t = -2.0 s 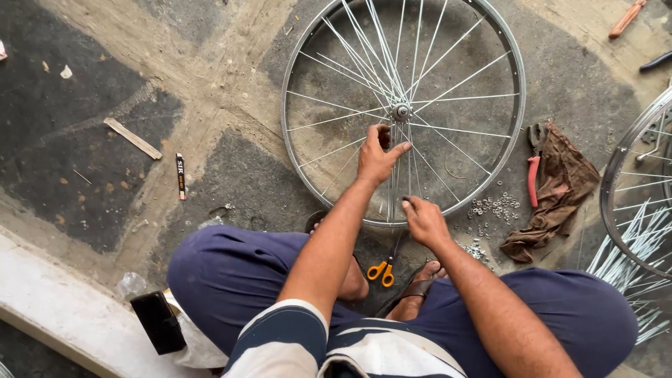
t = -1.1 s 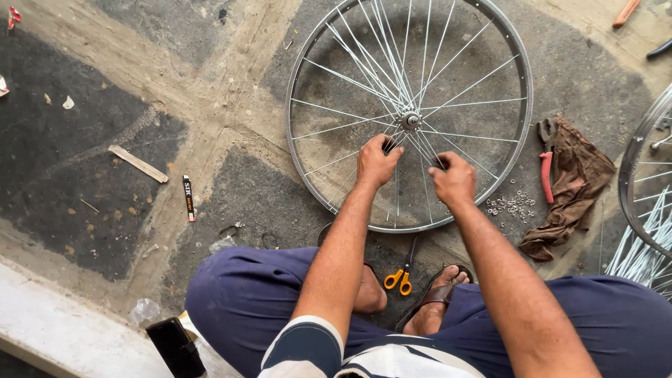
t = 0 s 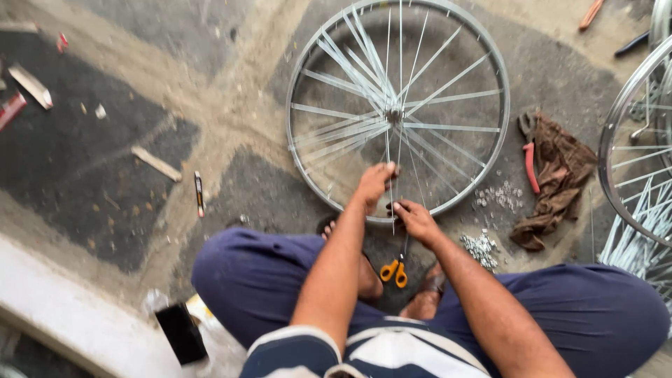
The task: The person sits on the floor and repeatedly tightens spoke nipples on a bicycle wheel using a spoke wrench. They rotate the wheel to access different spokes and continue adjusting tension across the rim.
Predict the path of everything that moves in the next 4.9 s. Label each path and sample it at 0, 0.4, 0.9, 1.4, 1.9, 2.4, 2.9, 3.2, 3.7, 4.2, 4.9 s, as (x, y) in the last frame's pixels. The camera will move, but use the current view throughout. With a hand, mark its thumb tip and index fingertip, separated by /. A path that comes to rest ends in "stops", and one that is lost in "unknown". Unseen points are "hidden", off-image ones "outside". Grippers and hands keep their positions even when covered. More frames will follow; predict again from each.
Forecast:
silver spoked bicycle wheel: (396, 117) (387, 108) (374, 109) (366, 109) (339, 120) (335, 120) stops
left hand: (394, 165)/(398, 173) (398, 168)/(391, 162) (394, 167)/(388, 168) (396, 186)/(384, 174) (397, 202)/(387, 198) (411, 190)/(404, 186) (422, 189)/(425, 183) (421, 186)/(423, 186) (421, 190)/(422, 183) (422, 190)/(422, 182) (419, 180)/(415, 180)
right hand: (398, 205)/(393, 207) (432, 196)/(440, 195) (442, 193)/(447, 188) (439, 191)/(464, 173) (447, 178)/(450, 170) (426, 210)/(428, 207) (431, 183)/(438, 180) (454, 198)/(457, 197) (471, 230)/(475, 224) (424, 186)/(424, 182) (432, 197)/(440, 192)

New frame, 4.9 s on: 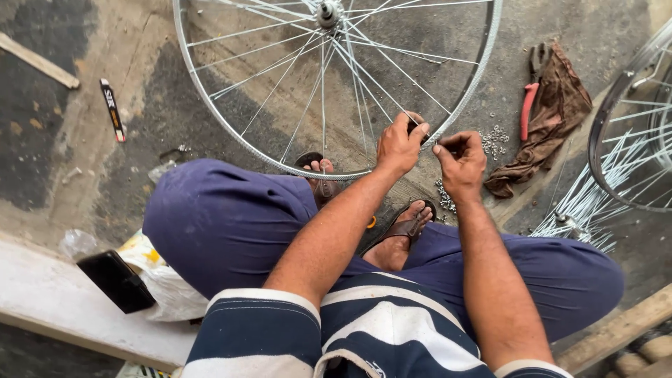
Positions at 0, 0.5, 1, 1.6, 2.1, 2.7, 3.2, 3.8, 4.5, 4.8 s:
left hand: (426, 125)/(419, 122) (424, 128)/(417, 128) (424, 127)/(416, 129) (420, 142)/(418, 136) (419, 139)/(411, 133) (417, 141)/(415, 132) (408, 133)/(404, 133) (403, 132)/(400, 133) (410, 130)/(406, 131) (401, 130)/(401, 134)
right hand: (437, 147)/(447, 142) (434, 144)/(446, 142) (432, 143)/(444, 144) (424, 144)/(426, 136) (422, 144)/(424, 136) (413, 148)/(418, 135) (419, 167)/(428, 153) (482, 165)/(487, 161) (476, 160)/(479, 156) (480, 160)/(484, 154)

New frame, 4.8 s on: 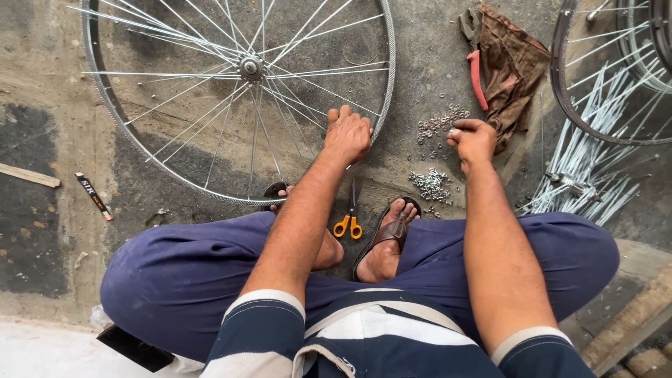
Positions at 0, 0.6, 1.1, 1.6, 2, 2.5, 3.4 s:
small silver spoke nipple: hidden hidden hidden hidden hidden (405, 131) (388, 130)
left hand: (357, 133)/(360, 135) (356, 134)/(360, 131) (360, 124)/(366, 123) (362, 113)/(365, 116) (371, 82)/(371, 75) (401, 136)/(402, 128) (384, 130)/(386, 122)
right hand: (454, 131)/(456, 123) (450, 130)/(447, 122) (449, 141)/(447, 137) (442, 164)/(439, 157) (432, 175)/(441, 169) (411, 130)/(411, 128) (390, 133)/(390, 126)

